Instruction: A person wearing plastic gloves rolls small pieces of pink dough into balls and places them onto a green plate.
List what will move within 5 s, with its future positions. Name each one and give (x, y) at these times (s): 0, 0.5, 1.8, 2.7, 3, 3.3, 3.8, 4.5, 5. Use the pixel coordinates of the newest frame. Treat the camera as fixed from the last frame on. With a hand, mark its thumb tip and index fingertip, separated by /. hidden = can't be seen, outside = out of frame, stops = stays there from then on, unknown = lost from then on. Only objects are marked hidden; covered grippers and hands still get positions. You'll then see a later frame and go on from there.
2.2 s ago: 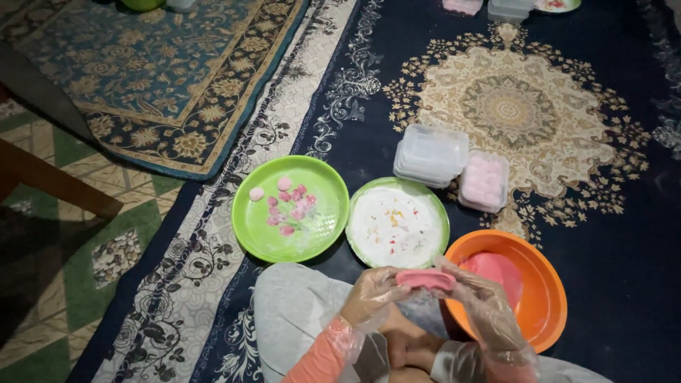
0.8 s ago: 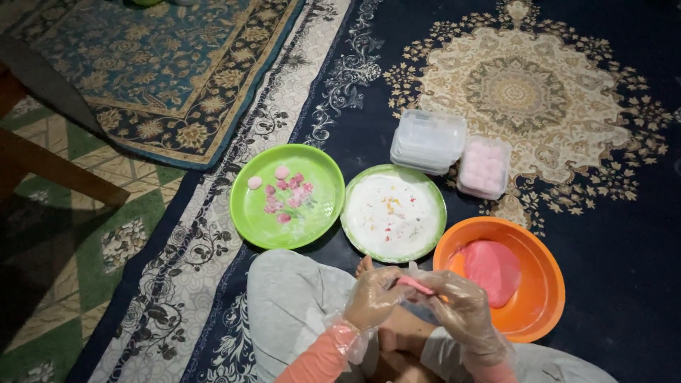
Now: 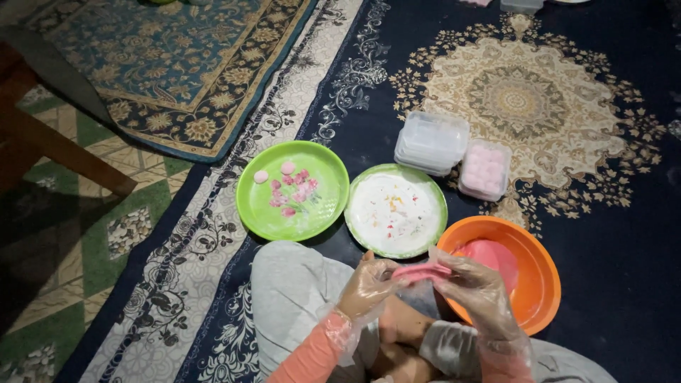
small piece of pink dough: (421, 272) (403, 290) (405, 284) (417, 253) (417, 261) (418, 263) (423, 258) (422, 248) (416, 267)
left hand: (402, 284)/(406, 271) (400, 303)/(409, 285) (384, 285)/(384, 282) (409, 262)/(420, 253) (426, 272)/(428, 264) (415, 262)/(417, 266) (404, 257)/(409, 259) (403, 253)/(416, 247) (421, 276)/(429, 268)
right hand: (441, 287)/(442, 263) (403, 305)/(413, 278) (431, 290)/(425, 275) (421, 273)/(426, 233) (416, 266)/(416, 243) (415, 275)/(419, 253) (446, 264)/(446, 258) (443, 264)/(446, 239) (413, 281)/(413, 252)

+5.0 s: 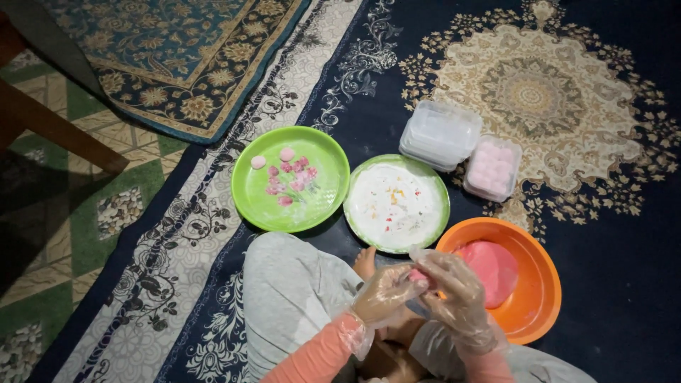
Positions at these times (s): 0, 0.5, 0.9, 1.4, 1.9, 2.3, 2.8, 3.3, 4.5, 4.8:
small piece of pink dough: (418, 277) (419, 273) (429, 274) (428, 265) (425, 273) (415, 284) (423, 279) (428, 275) (410, 280) (413, 274)
left hand: (422, 286)/(432, 278) (418, 281)/(411, 282) (412, 274)/(411, 270) (413, 276)/(412, 269) (424, 291)/(431, 265) (418, 291)/(423, 279) (412, 285)/(413, 276) (403, 273)/(405, 271) (416, 290)/(420, 276) (412, 281)/(409, 278)
right hand: (414, 291)/(416, 261) (420, 295)/(419, 278) (455, 280)/(460, 267) (458, 272)/(445, 248) (420, 294)/(432, 248) (408, 291)/(404, 267) (429, 297)/(425, 276) (459, 284)/(457, 270) (405, 289)/(407, 271) (415, 288)/(415, 276)

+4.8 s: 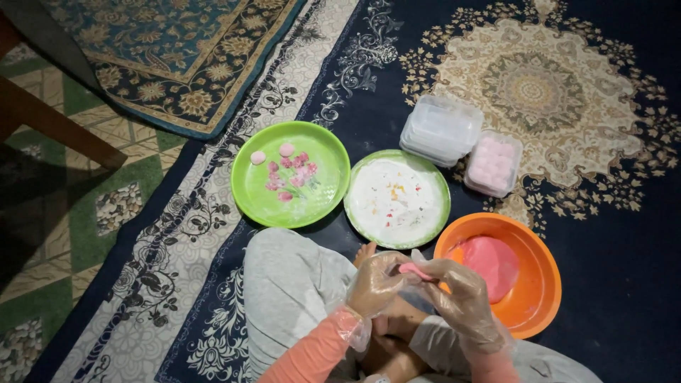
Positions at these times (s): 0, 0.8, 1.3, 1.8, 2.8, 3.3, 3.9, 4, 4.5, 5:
small piece of pink dough: (415, 270) (423, 265) (416, 255) (394, 273) (414, 268) (420, 266) (415, 266) (418, 265) (414, 262) (397, 260)
left hand: (414, 278)/(412, 274) (402, 266)/(406, 261) (402, 265)/(410, 249) (408, 284)/(407, 272) (395, 266)/(393, 266) (400, 269)/(399, 265) (414, 275)/(418, 261) (415, 279)/(421, 261) (411, 273)/(422, 264) (406, 268)/(415, 254)
right hand: (417, 285)/(417, 272) (444, 281)/(441, 262) (432, 273)/(434, 242) (400, 286)/(396, 260) (439, 283)/(440, 276) (446, 270)/(445, 257) (418, 278)/(427, 245) (419, 278)/(425, 248) (420, 272)/(424, 257) (406, 284)/(406, 259)

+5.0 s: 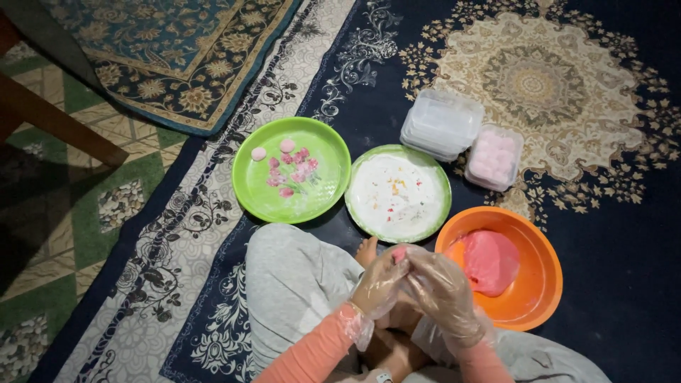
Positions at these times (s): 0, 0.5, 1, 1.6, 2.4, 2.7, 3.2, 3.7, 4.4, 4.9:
small piece of pink dough: (399, 255) (417, 279) (420, 272) (396, 263) (400, 275) (402, 275) (403, 264) (411, 265) (411, 265) (406, 268)
left hand: (408, 263)/(416, 249) (406, 271)/(397, 245) (434, 295)/(432, 259) (407, 273)/(413, 261) (406, 283)/(407, 261) (399, 259)/(385, 239) (394, 252)/(400, 238) (400, 257)/(398, 259) (401, 259)/(408, 253) (395, 257)/(395, 240)
right hand: (408, 279)/(408, 254) (402, 285)/(412, 263) (410, 278)/(420, 263) (400, 287)/(408, 248) (390, 288)/(397, 259) (393, 286)/(394, 259) (398, 278)/(407, 253) (405, 276)/(406, 249) (412, 268)/(402, 251) (413, 264)/(397, 250)

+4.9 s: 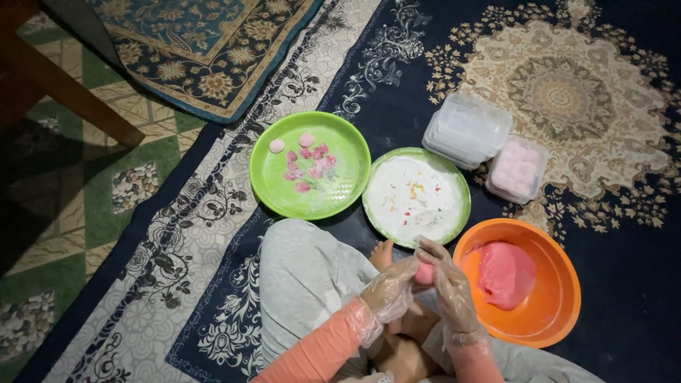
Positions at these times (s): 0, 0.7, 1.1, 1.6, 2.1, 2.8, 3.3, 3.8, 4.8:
small piece of pink dough: (424, 273) (409, 268) (417, 265) (383, 275) hidden hidden hidden hidden hidden
left hand: (412, 262)/(410, 244) (407, 248)/(416, 255) (404, 258)/(404, 240) (371, 245)/(395, 239) (373, 275)/(371, 249) (390, 251)/(402, 234) (393, 244)/(411, 239) (379, 231)/(400, 232) (391, 255)/(408, 244)
right hand: (433, 270)/(416, 255) (442, 270)/(442, 247) (419, 247)/(417, 218) (380, 283)/(382, 245) (367, 278)/(368, 247) (369, 256)/(378, 217) (374, 248)/(380, 211) (377, 256)/(385, 223) (372, 246)/(383, 208)

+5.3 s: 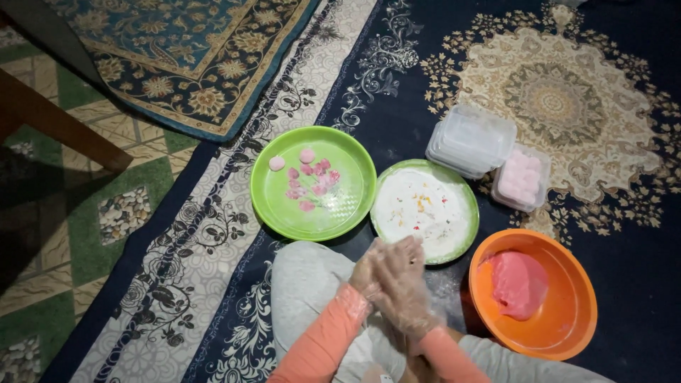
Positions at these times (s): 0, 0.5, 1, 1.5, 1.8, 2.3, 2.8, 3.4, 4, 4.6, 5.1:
small piece of pink dough: hidden hidden (406, 266) (415, 262) (414, 262) (413, 263) (403, 268) (390, 274) (406, 270) (396, 252) (410, 239)
left hand: (379, 238)/(412, 238) (398, 267)/(404, 248) (392, 247)/(395, 258) (388, 240)/(425, 247) (381, 245)/(399, 246) (394, 249)/(423, 250) (369, 236)/(400, 231) (354, 278)/(389, 239) (393, 249)/(407, 258) (388, 230)/(401, 232) (401, 238)/(408, 220)
right hand: (370, 291)/(373, 250) (359, 283)/(357, 241) (408, 256)/(413, 223) (448, 244)/(449, 216) (379, 281)/(393, 245) (417, 257)/(424, 227) (372, 304)/(377, 264) (354, 309)/(351, 267) (411, 265)/(416, 215) (487, 272)/(472, 255) (478, 278)/(463, 263)

